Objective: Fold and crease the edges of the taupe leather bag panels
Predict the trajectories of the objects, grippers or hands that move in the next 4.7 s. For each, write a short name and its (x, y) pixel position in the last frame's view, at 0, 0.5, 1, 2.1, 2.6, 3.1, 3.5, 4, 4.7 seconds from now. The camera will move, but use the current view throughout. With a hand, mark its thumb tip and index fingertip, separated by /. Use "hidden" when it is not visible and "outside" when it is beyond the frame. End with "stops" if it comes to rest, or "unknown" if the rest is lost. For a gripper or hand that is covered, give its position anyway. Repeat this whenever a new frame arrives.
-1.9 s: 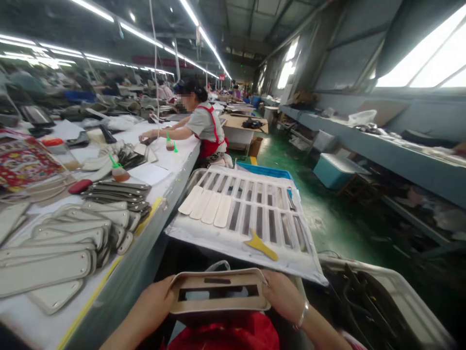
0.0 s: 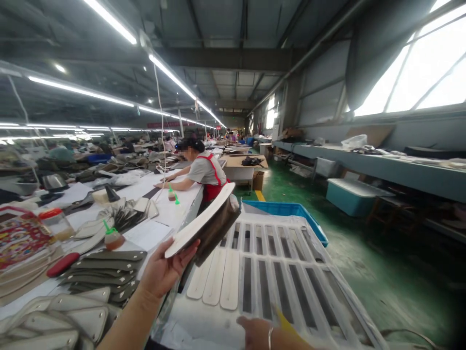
cream oblong panel with dark pocket: (205, 224) outside outside outside outside outside outside outside outside
left hand: (176, 240)/(187, 233) outside outside outside outside outside outside outside outside
right hand: (239, 349)/(234, 322) outside/(251, 340) outside outside outside outside outside outside outside

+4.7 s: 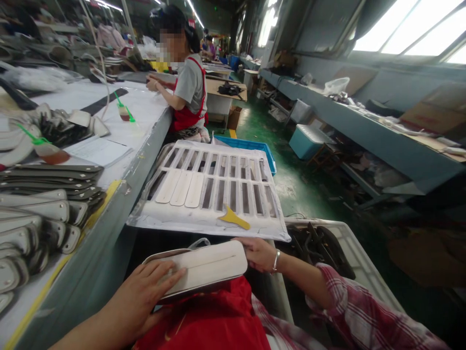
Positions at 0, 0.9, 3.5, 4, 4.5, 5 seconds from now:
taupe leather bag body: (198, 282) (193, 273) (187, 278) (195, 277) (196, 276) (193, 273)
cream oblong panel with dark pocket: (197, 267) (192, 269) (181, 276) (185, 272) stops
left hand: (167, 302)/(186, 272) (206, 298)/(219, 289) (212, 307)/(206, 296) (211, 302)/(204, 297) (212, 298)/(204, 296) (213, 302)/(205, 293)
right hand: (240, 252)/(230, 242) (244, 253)/(232, 236) (220, 253)/(205, 237) (221, 211)/(221, 229) (237, 235)/(231, 245) (235, 252)/(238, 265)

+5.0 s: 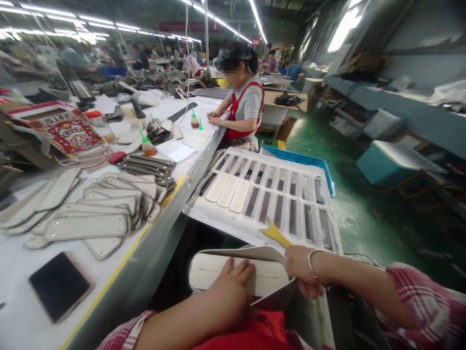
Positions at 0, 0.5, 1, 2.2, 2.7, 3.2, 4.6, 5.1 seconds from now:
taupe leather bag body: (244, 279) (242, 275) (242, 277) (232, 283) (254, 278) (237, 277) (236, 282) (236, 282)
cream oblong panel with dark pocket: (237, 275) (238, 272) (238, 271) (229, 284) (249, 277) (236, 276) stops
left hand: (265, 318)/(254, 305) (215, 247)/(216, 241) (200, 269)/(207, 274) (192, 263)/(200, 257) (202, 255)/(207, 256) (199, 257)/(205, 261) (193, 268)/(195, 272) unknown
right hand: (292, 275)/(295, 291) (291, 270)/(283, 275) (285, 268)/(279, 275) unknown

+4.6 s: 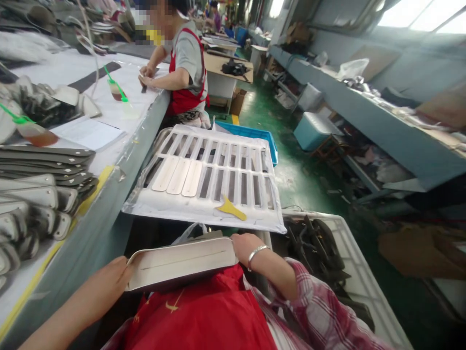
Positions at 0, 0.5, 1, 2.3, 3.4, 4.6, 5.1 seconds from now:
taupe leather bag body: (183, 268) (182, 269) (189, 263) (190, 262) (191, 261) (182, 266) (180, 267)
cream oblong panel with dark pocket: (183, 262) (182, 265) (189, 257) (190, 258) (191, 256) (182, 261) (180, 264)
right hand: (237, 245)/(236, 246) (233, 251)/(241, 253) (238, 252)/(236, 254) (236, 252)/(237, 256) (234, 248)/(237, 256) (235, 246)/(241, 258) (234, 253)/(240, 260)

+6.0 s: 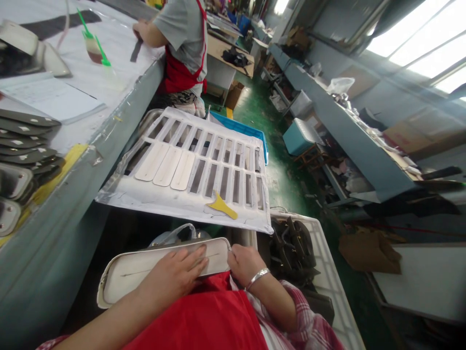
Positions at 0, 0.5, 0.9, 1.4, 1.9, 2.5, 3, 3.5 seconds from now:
taupe leather bag body: (166, 273) (172, 268) (180, 264) (181, 264) (181, 267) stops
cream oblong panel with dark pocket: (166, 269) (172, 264) (180, 261) (181, 259) (181, 262) (182, 263) stops
left hand: (197, 278)/(208, 261) (182, 280)/(188, 270) (108, 274)/(98, 297) (113, 267)/(105, 285) (103, 269)/(112, 273) (108, 273)/(99, 297) (102, 276)/(103, 292) (105, 278)/(99, 299)
right hand: (231, 251)/(233, 260) (229, 252)/(230, 260) (228, 248)/(231, 259) (229, 249)/(230, 257) (229, 250)/(231, 259) (229, 251)/(231, 258) (111, 323)/(114, 274) (115, 328)/(113, 272)

